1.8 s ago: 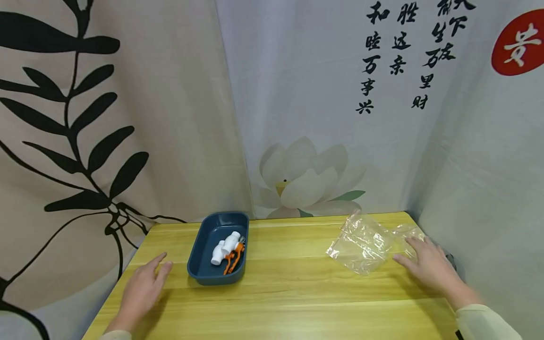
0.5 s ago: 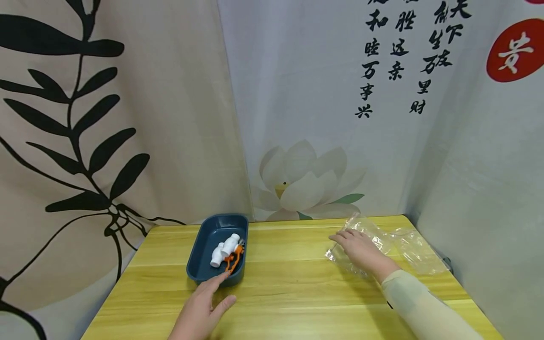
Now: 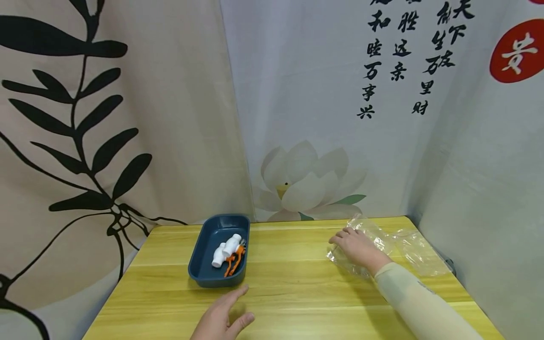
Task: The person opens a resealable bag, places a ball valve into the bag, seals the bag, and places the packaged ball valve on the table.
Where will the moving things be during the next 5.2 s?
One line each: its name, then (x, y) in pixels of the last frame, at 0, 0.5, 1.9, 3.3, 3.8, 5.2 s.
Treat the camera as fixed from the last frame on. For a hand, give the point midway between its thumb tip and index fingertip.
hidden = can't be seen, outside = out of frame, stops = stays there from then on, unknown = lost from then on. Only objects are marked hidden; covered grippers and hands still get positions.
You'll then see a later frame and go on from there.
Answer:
clear resealable plastic bag: (352, 257) (353, 257) (349, 259) (295, 291) (295, 297) (295, 305)
left hand: (248, 300) (251, 305) (256, 308) (288, 299) (280, 304) (280, 311)
right hand: (333, 244) (335, 253) (339, 253) (291, 292) (303, 297) (312, 314)

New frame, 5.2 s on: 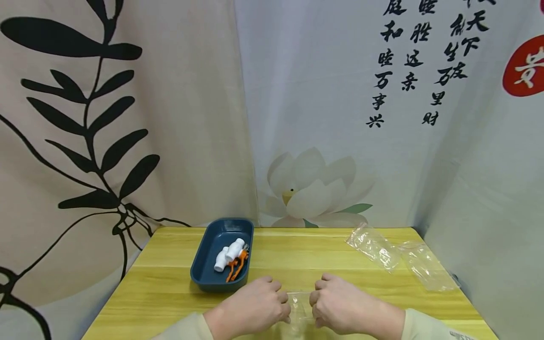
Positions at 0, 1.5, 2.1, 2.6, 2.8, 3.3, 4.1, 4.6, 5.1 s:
clear resealable plastic bag: (298, 314) (298, 312) (299, 304) (301, 304) (301, 304) (304, 299) (316, 278) (329, 272) (327, 271)
left hand: (283, 319) (285, 305) (287, 304) (287, 306) (288, 305) (293, 301) (261, 267) (230, 272) (232, 269)
right hand: (315, 324) (307, 309) (313, 292) (318, 292) (319, 294) (322, 290) (337, 280) (346, 280) (344, 282)

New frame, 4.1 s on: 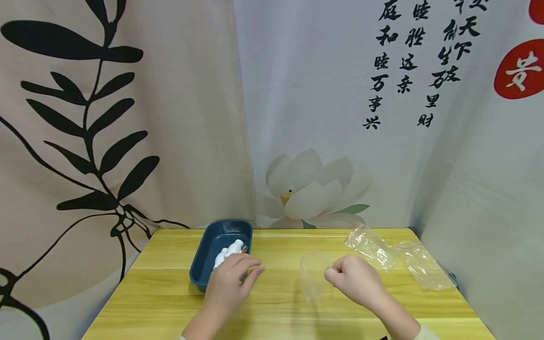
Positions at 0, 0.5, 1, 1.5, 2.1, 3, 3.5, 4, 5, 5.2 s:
clear resealable plastic bag: (314, 277) (328, 271) (326, 270) (325, 271) (324, 273) (323, 275) (323, 274) (317, 269) (310, 277) (306, 279)
white ball valve with orange handle: (236, 248) (236, 248) (238, 251) (239, 251) (231, 252) (232, 245) (252, 247) (285, 262) (295, 272) (295, 274)
left hand: (261, 267) (230, 273) (231, 269) (228, 268) (223, 262) (216, 257) (231, 265) (262, 278) (278, 284) (280, 286)
right hand: (335, 279) (345, 279) (342, 280) (342, 281) (340, 283) (340, 283) (341, 279) (332, 272) (315, 277) (310, 278)

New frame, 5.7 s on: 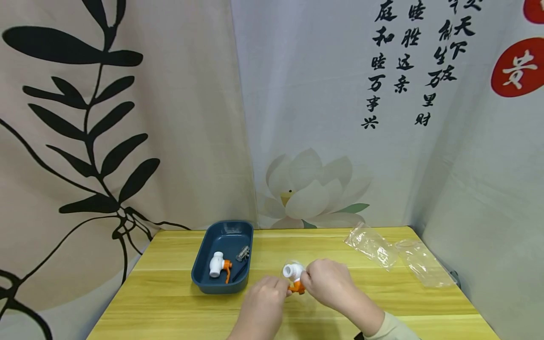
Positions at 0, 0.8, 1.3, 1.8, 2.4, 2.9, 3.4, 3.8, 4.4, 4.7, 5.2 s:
clear resealable plastic bag: (299, 282) (293, 293) (295, 302) (297, 297) (297, 293) stops
white ball valve with orange handle: (295, 277) (291, 290) (294, 302) (295, 301) (294, 299) (293, 298) (294, 297) (298, 302) stops
left hand: (284, 289) (285, 294) (286, 300) (284, 294) (281, 282) (279, 286) (275, 282) (275, 284) (277, 278) (277, 276) (272, 268)
right hand: (305, 281) (297, 286) (298, 285) (306, 280) (313, 278) (294, 272) (305, 283) (304, 280) (307, 277) (307, 275) (310, 270)

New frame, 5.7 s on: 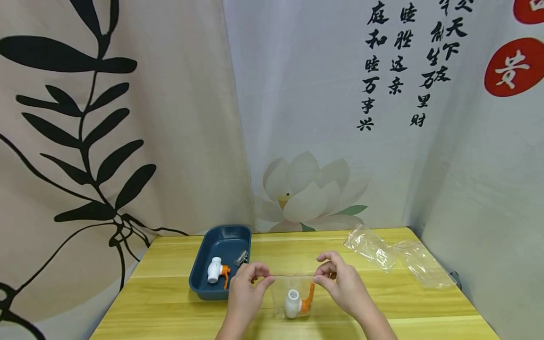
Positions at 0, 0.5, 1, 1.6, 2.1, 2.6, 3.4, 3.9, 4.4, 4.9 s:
left hand: (267, 274) (271, 273) (273, 280) (271, 281) (275, 282) (274, 282) (278, 284) (279, 284) (281, 285) (283, 287)
right hand: (310, 270) (307, 273) (305, 281) (304, 282) (301, 285) (299, 286) (297, 287) (295, 287) stops

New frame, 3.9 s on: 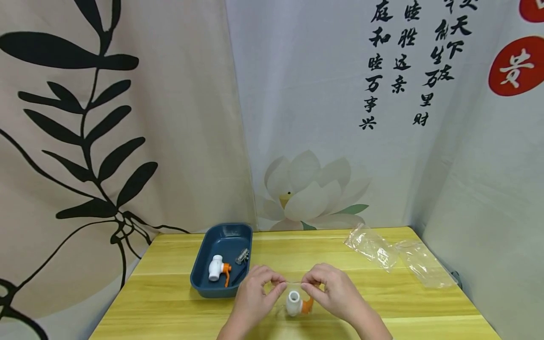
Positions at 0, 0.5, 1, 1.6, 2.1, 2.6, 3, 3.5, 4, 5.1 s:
clear resealable plastic bag: (293, 299) (294, 300) (294, 300) (294, 301) (295, 301) (295, 301) (294, 300) (294, 299) (295, 300) (295, 283)
white ball valve with orange handle: (297, 304) (298, 304) (297, 304) (298, 305) (298, 305) (298, 304) (297, 305) (297, 305) (297, 308) (302, 294)
left hand: (281, 283) (283, 284) (285, 285) (287, 289) (288, 290) (288, 287) (278, 284) (275, 281) (272, 279) (270, 304)
right hand: (297, 286) (296, 287) (295, 288) (292, 291) (292, 291) (292, 290) (301, 288) (302, 288) (301, 281) (302, 261)

